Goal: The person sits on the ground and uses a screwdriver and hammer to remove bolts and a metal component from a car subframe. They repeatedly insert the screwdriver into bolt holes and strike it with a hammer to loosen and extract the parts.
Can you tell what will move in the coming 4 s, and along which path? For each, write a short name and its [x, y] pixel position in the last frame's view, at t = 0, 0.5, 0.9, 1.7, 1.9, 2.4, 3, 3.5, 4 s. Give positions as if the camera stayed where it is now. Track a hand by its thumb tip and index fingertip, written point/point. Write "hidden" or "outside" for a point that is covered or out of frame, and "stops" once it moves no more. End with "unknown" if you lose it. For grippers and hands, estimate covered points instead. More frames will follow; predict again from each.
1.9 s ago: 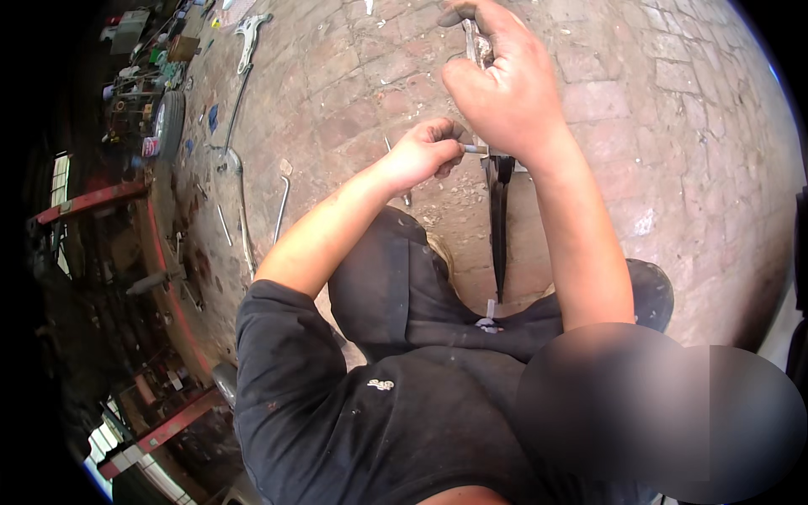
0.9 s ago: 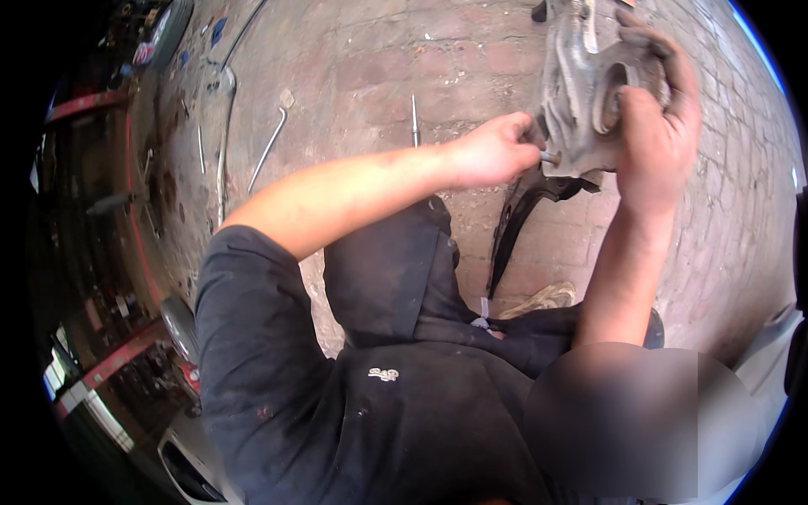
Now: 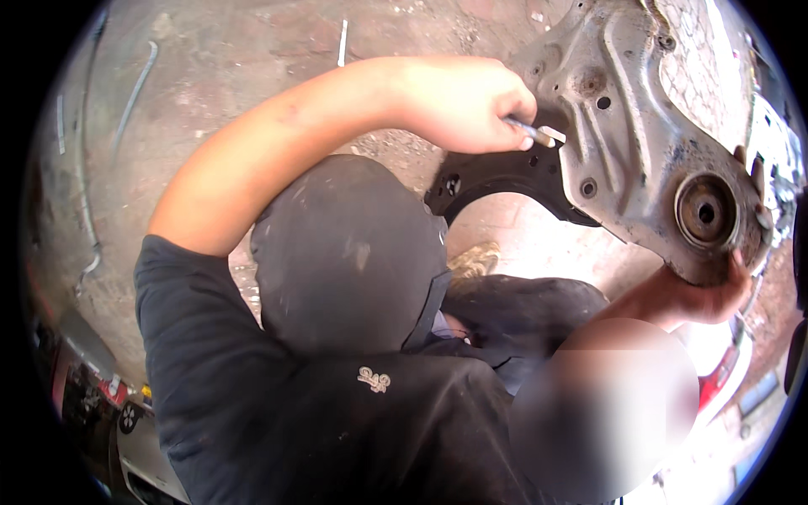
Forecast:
grey metal car subframe with black control arm: [619, 101] [631, 115] [647, 141] [622, 119] [621, 114] [687, 162] [651, 130] [643, 112] [630, 93]
steel bolt: [533, 133] [523, 121] [526, 126] [514, 130] [505, 115] [488, 51] [435, 140] hidden hidden
left hand: [525, 144]/[508, 130] [516, 130]/[511, 131] [516, 132]/[517, 135] [515, 143]/[513, 135] [509, 135]/[506, 123] [497, 74]/[484, 60] [444, 151]/[438, 134] [517, 116]/[514, 130] [517, 118]/[510, 142]
right hand: [731, 229]/[752, 179] [746, 253]/[759, 193] [750, 256]/[767, 217] [737, 222]/[756, 182] [729, 248]/[765, 176] [756, 258]/[774, 166] [744, 229]/[754, 146] [743, 259]/[761, 167] [748, 268]/[767, 181]

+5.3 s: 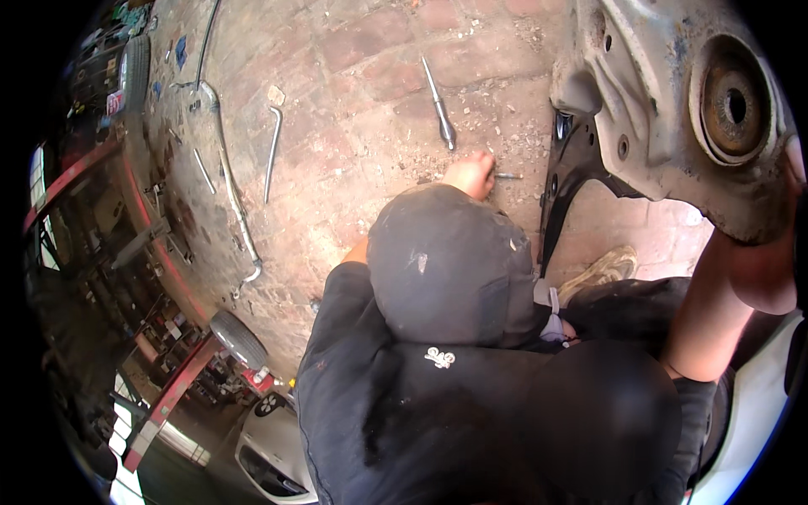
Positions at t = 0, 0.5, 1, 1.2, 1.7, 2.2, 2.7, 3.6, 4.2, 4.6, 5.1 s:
grey metal car subframe with black control arm: [644, 69] [639, 48] [648, 46] [681, 50] [734, 64] hidden hidden outside [606, 26] [600, 23] [600, 13]
steel bolt: [505, 175] [534, 128] [598, 135] [590, 124] [573, 131] [553, 123] hidden hidden [622, 156] hidden hidden
left hand: [493, 179]/[487, 165] [519, 139]/[526, 126] [588, 150]/[585, 126] [591, 126]/[581, 120] [596, 149]/[577, 141] [570, 142]/[573, 125] [570, 134]/[552, 116] [602, 176]/[587, 163] [612, 166]/[586, 157] [619, 169]/[594, 170] [627, 172]/[599, 172]

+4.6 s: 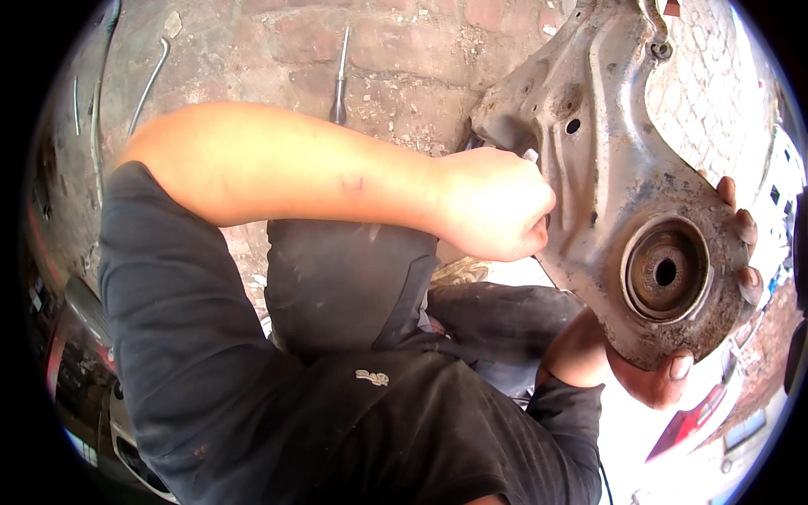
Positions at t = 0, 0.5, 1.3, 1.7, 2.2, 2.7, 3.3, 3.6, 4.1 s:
grey metal car subframe with black control arm: [606, 139] [625, 153] [636, 186] [601, 164] [606, 154] [619, 172] [672, 270] [666, 266] [675, 262]
black-handled screwdriver: [341, 83] [341, 83] [341, 83] [345, 86] [442, 179] [485, 207] [517, 228] [513, 220] [513, 220]
left hand: [528, 228]/[502, 219] [534, 233]/[504, 221] [344, 91]/[327, 93] [360, 111]/[334, 100] [403, 163]/[423, 142] [435, 171]/[447, 157] [460, 201]/[452, 183] [461, 202]/[454, 185] [457, 195]/[448, 177]
right hand: [677, 366]/[758, 258] [674, 355]/[752, 243] [683, 303]/[733, 203] [699, 313]/[742, 216] [709, 320]/[746, 239] [708, 317]/[744, 234] [673, 364]/[746, 257] [677, 371]/[744, 272] [682, 329]/[744, 238]

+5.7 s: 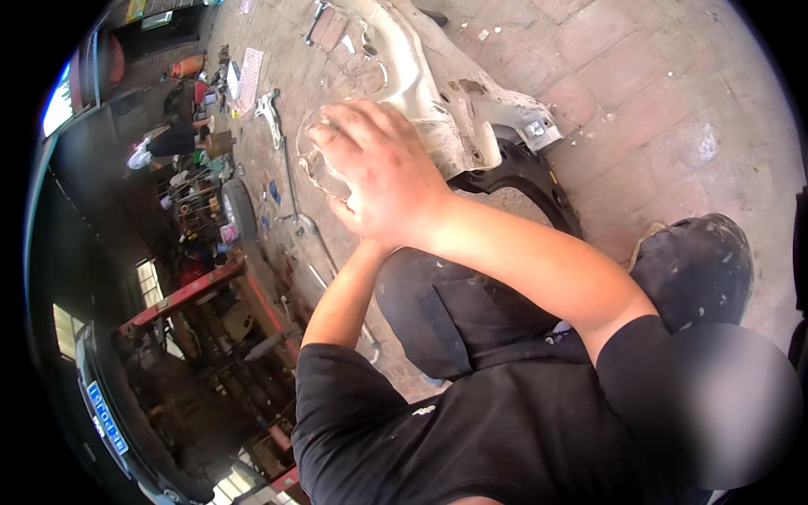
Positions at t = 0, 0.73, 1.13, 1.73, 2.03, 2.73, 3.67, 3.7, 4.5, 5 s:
grey metal car subframe with black control arm: [423, 82] [408, 72] [317, 60] [323, 42] [317, 47] [324, 43] [360, 108] [368, 103] [399, 108] [442, 67]
black-handled screwdriver: hidden hidden [396, 227] [396, 209] [396, 217] [413, 212] [399, 218] [403, 215] [468, 216] [443, 235]
left hand: [441, 197]/[443, 190] [446, 202]/[446, 198] [460, 205]/[456, 203] [478, 207]/[477, 207] [468, 204]/[465, 204] [478, 206]/[479, 204] [468, 194]/[462, 188] [468, 193]/[462, 187] [507, 228]/[504, 224] [475, 266]/[464, 267]
right hand: [337, 191]/[317, 130] [357, 204]/[332, 136] [384, 163]/[365, 115] [414, 157]/[411, 96] [393, 158]/[381, 109] [415, 153]/[405, 100] [406, 117]/[401, 58] [408, 109]/[404, 51] [433, 96]/[428, 42] [493, 11]/outside

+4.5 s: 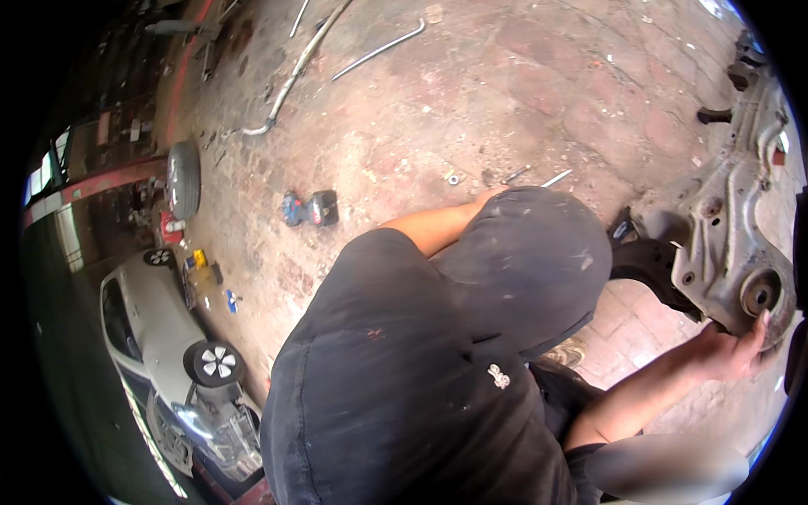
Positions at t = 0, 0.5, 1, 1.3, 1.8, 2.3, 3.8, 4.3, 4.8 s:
grey metal car subframe with black control arm: [732, 202] [729, 205] [737, 211] [734, 217] [731, 228] [736, 228] [740, 232] [729, 231] [730, 235]
steel bolt: [516, 174] [516, 174] [524, 172] [562, 184] [676, 232] [685, 266] [685, 268] [596, 162] [558, 206]
left hand: [519, 199]/[517, 192] [463, 183]/[451, 169] [524, 192]/[516, 176] [512, 182]/[504, 175] [666, 236]/[664, 225] [667, 269]/[662, 252] [670, 283]/[657, 259] [595, 172]/[582, 168] [551, 217]/[545, 207]
right hand: [753, 300]/[775, 311] [768, 326]/[778, 335] [763, 342]/[774, 334] [749, 347]/[770, 337] [758, 327]/[784, 346] [756, 322]/[783, 333] [753, 326]/[781, 332] [759, 359]/[781, 327] [769, 367]/[790, 324]

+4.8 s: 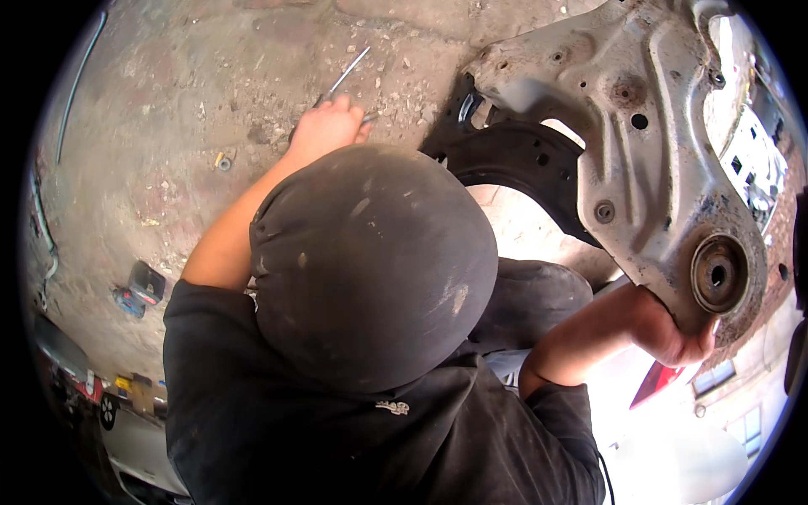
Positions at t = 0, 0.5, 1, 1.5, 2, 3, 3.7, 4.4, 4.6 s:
grey metal car subframe with black control arm: [650, 126] [655, 136] [656, 133] [653, 134] [653, 135] [652, 135] [653, 133] [651, 91] [636, 86]
black-handled screwdriver: [333, 88] [331, 87] [395, 54] [546, 181] [571, 190] [558, 182] [549, 175] [494, 111] [290, 41]
left hand: [363, 129]/[348, 120] [317, 115]/[310, 95] [385, 84]/[396, 47] [467, 168]/[539, 163] [474, 179]/[541, 179] [505, 180]/[531, 156] [506, 178]/[525, 166] [443, 109]/[443, 90] [273, 76]/[267, 62]
right hand: [714, 323]/[738, 273] [709, 320]/[733, 282] [708, 322]/[731, 275] [704, 329]/[728, 278] [704, 335]/[732, 279] [710, 321]/[733, 280] [703, 329]/[730, 281] [686, 287]/[707, 259] [680, 274]/[704, 260]

